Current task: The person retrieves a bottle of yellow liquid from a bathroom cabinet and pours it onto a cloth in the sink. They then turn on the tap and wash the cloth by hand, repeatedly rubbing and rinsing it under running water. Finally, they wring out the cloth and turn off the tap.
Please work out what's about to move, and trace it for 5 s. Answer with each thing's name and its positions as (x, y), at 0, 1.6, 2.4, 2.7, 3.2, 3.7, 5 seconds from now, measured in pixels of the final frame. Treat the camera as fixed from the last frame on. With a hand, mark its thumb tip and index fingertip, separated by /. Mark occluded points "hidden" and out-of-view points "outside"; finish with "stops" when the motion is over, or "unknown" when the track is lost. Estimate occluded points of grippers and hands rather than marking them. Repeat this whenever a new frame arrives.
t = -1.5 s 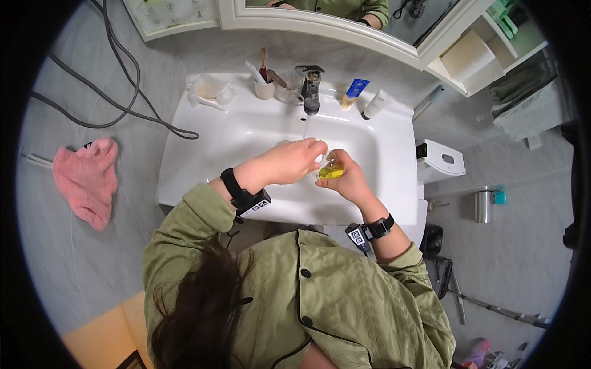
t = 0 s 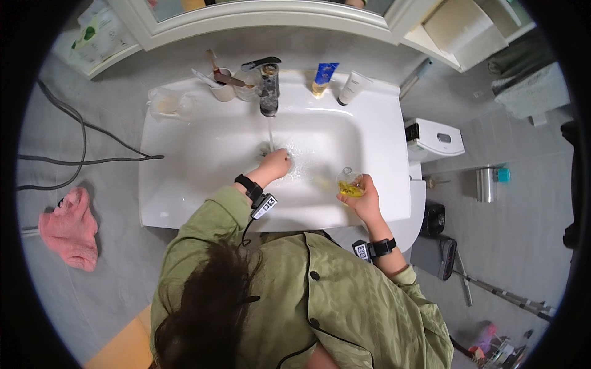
clear bottle of yellow liquid: (349, 184) (369, 146) (365, 143) (348, 183) (343, 173) (322, 161) (306, 159)
light gray cloth: (277, 159) (307, 155) (306, 152) (307, 173) (302, 173) (299, 173) (294, 176)
left hand: (290, 162)/(283, 160) (281, 141)/(267, 132) (287, 146)/(273, 131) (292, 196)/(285, 194) (287, 196)/(290, 196) (269, 189)/(273, 184) (267, 183)/(271, 182)
right hand: (340, 197)/(354, 179) (364, 156)/(366, 131) (358, 154)/(364, 131) (345, 195)/(345, 173) (342, 187)/(348, 167) (335, 166)/(331, 154) (318, 154)/(316, 151)

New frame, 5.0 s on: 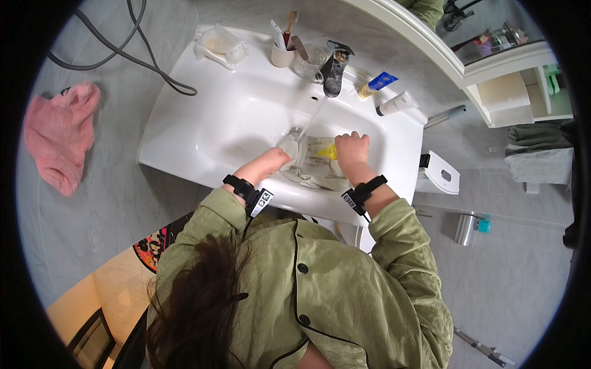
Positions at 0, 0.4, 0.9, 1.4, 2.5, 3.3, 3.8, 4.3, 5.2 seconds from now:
clear bottle of yellow liquid: (331, 150) (342, 150) (353, 157) (358, 162) (372, 172) (439, 143) hidden hidden hidden
small white bottle cap: hidden hidden (328, 144) (352, 146) hidden (443, 109) hidden hidden hidden
left hand: (286, 160)/(289, 160) (295, 150)/(295, 154) (330, 135)/(328, 142) (356, 151)/(351, 147) (395, 147)/(370, 146) (380, 122)/(380, 92) (303, 138)/(303, 118) (282, 157)/(280, 142) (289, 183)/(297, 168)
right hand: (344, 150)/(342, 146) (358, 159)/(357, 147) (343, 172)/(352, 154) (355, 177)/(370, 159) (364, 183)/(373, 167) (437, 159)/(449, 137) unknown

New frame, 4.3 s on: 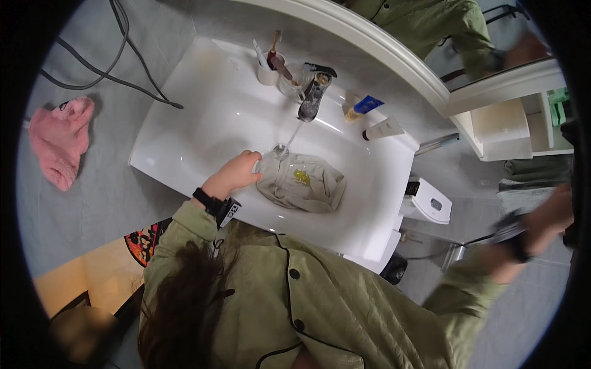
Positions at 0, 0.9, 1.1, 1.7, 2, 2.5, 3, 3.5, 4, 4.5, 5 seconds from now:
light gray cloth: (302, 183) (303, 181) (307, 179) (284, 163) (276, 150) (277, 161) (262, 151) (267, 151) (274, 151) (275, 156) (286, 156)
left hand: (260, 175)/(260, 160) (269, 199)/(279, 185) (276, 184)/(278, 175) (278, 152)/(280, 155) (274, 145)/(275, 143) (264, 142)/(275, 149) (252, 134)/(268, 135) (248, 134)/(263, 136) (263, 136)/(276, 138) (270, 143)/(272, 143) (280, 144)/(284, 146)
right hand: (561, 166)/(574, 159) (313, 202)/(308, 194) (316, 201)/(314, 191) (282, 164)/(281, 155) (277, 148)/(278, 149) (297, 147)/(290, 150) (285, 145)/(273, 149) (299, 154)/(297, 156) (289, 142)/(280, 139) (279, 143)/(280, 150) (288, 142)/(287, 150)

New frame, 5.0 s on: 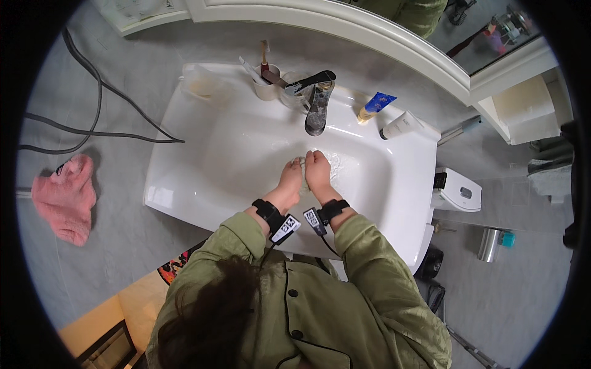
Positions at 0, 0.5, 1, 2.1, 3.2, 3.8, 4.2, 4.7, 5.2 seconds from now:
left hand: (294, 158)/(299, 159) (294, 153)/(300, 152) (286, 160)/(301, 161) (294, 155)/(301, 160) (288, 163)/(298, 159) (294, 159)/(302, 162) (296, 159)/(305, 159) (303, 153)/(309, 160) (280, 143)/(288, 146)
right hand: (302, 156)/(303, 164) (307, 162)/(298, 162) (305, 163)/(306, 163) (300, 147)/(302, 156) (309, 160)/(315, 152) (302, 150)/(304, 158) (306, 151)/(308, 162) (305, 147)/(308, 154) (315, 150)/(314, 155)

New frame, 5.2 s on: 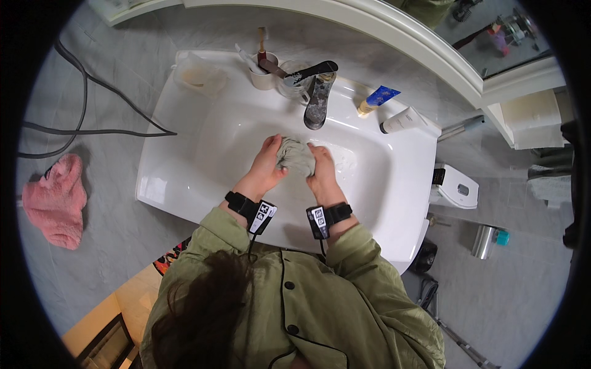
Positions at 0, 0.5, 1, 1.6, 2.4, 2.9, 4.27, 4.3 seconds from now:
light gray cloth: (295, 157) (295, 165) (294, 166) (295, 167) (298, 160) (285, 165) (299, 156) (301, 160)
left hand: (277, 135)/(285, 138) (289, 147)/(299, 152) (293, 150)/(301, 153) (296, 146)/(301, 153) (278, 153)/(291, 150) (281, 141)/(290, 144) (292, 143)/(301, 151) (295, 147)/(303, 155)
right hand: (313, 142)/(311, 147) (297, 139)/(298, 152) (299, 137)/(300, 151) (301, 144)/(304, 154) (320, 145)/(323, 141) (294, 145)/(298, 155) (304, 137)/(307, 147) (309, 133)/(311, 144)

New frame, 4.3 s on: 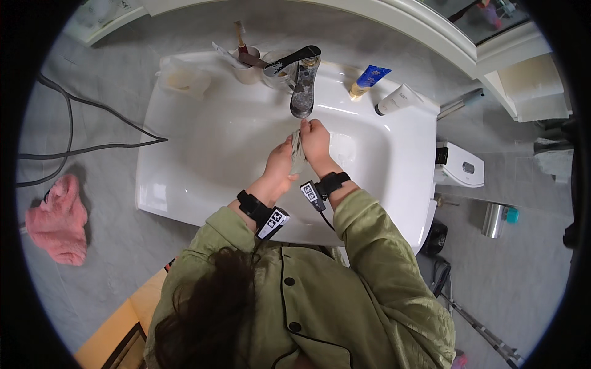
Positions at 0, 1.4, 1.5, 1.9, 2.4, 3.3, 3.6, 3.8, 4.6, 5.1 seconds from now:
light gray cloth: (296, 150) (296, 151) (293, 154) (287, 148) (288, 154) (289, 156) (273, 159) (255, 160) (247, 163) (279, 155)
left hand: (288, 138)/(298, 146) (290, 143)/(287, 142) (274, 148)/(271, 142) (276, 163)/(273, 140) (280, 170)/(278, 144) (271, 144)/(266, 147) (269, 145)/(277, 143) (253, 151)/(258, 146) (236, 144)/(243, 145) (264, 158)/(250, 146)
right hand: (302, 122)/(306, 134) (311, 134)/(314, 136) (314, 141)/(318, 142) (291, 157)/(296, 136) (293, 159)/(292, 142) (305, 147)/(314, 133) (273, 152)/(273, 150) (255, 152)/(256, 147) (261, 152)/(267, 151) (322, 127)/(343, 104)

